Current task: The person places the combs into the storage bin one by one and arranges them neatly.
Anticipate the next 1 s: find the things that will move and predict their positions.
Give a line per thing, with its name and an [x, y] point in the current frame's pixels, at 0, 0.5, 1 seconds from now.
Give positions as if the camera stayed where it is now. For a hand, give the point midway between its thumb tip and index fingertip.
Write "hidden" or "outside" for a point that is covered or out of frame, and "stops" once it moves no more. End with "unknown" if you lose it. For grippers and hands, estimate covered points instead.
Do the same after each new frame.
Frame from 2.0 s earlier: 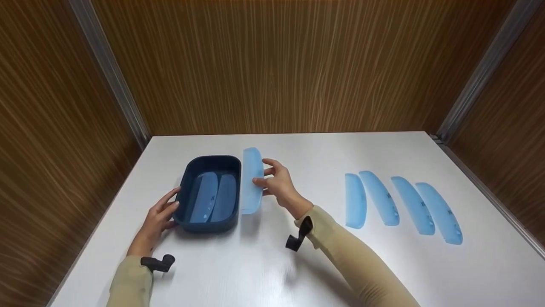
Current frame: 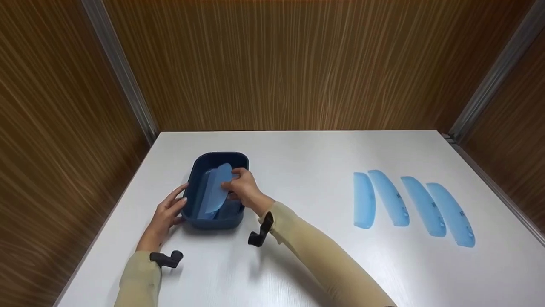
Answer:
right hand: [231, 176] [225, 181] [220, 187]

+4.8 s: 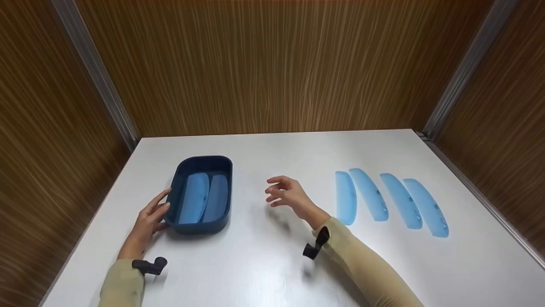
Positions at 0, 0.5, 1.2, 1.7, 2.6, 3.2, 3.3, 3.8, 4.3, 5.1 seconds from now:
light blue plastic comb: [346, 197] [346, 197] [346, 197] [346, 197] [346, 197] [346, 199] [346, 199] [347, 200] [344, 201] [334, 196]
right hand: [273, 185] [290, 183] [314, 181] [329, 179] [349, 185] [349, 193] [349, 192] [350, 189] [353, 191] [345, 185]

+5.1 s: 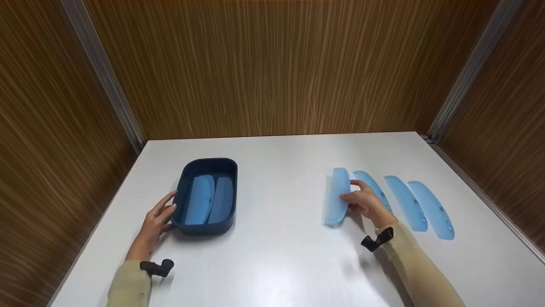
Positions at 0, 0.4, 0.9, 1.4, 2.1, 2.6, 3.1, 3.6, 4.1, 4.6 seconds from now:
light blue plastic comb: [338, 197] [330, 196] [321, 194] [310, 194] [289, 199] [278, 200] [265, 195] [254, 191] [243, 190] [235, 192]
right hand: [349, 187] [342, 186] [333, 186] [320, 186] [301, 189] [290, 190] [277, 186] [265, 182] [255, 179] [248, 181]

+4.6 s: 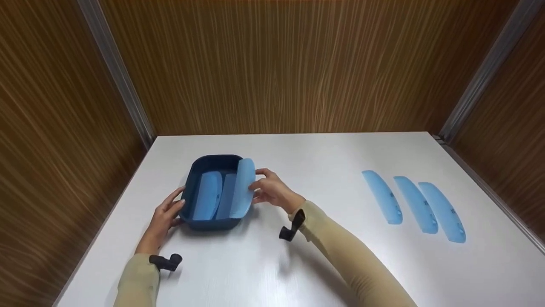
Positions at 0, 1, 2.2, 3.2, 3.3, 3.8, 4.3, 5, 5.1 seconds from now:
light blue plastic comb: [243, 188] [228, 195] stops
right hand: [256, 178] [243, 181] [243, 175] [260, 169] [263, 169] [272, 170] [282, 174] [300, 176] [302, 177]

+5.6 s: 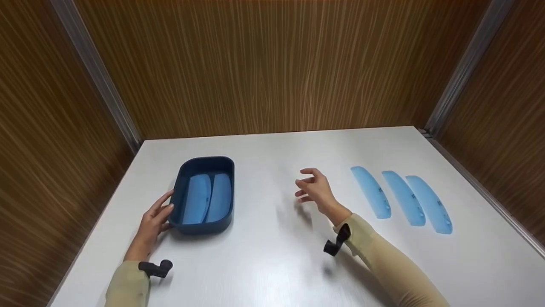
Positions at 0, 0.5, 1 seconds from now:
right hand: [302, 174] [321, 170] [345, 172]

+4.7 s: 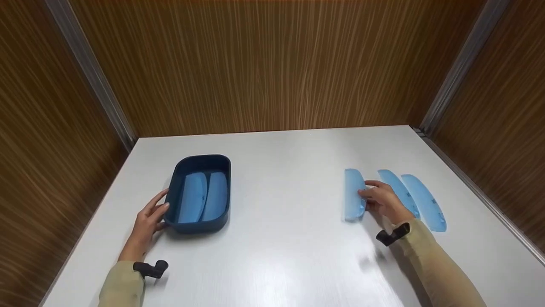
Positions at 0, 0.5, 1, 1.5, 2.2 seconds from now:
light blue plastic comb: [355, 194] [347, 194] [336, 192] [329, 192] [309, 191]
right hand: [366, 185] [359, 187] [348, 186] [340, 185] [321, 183]

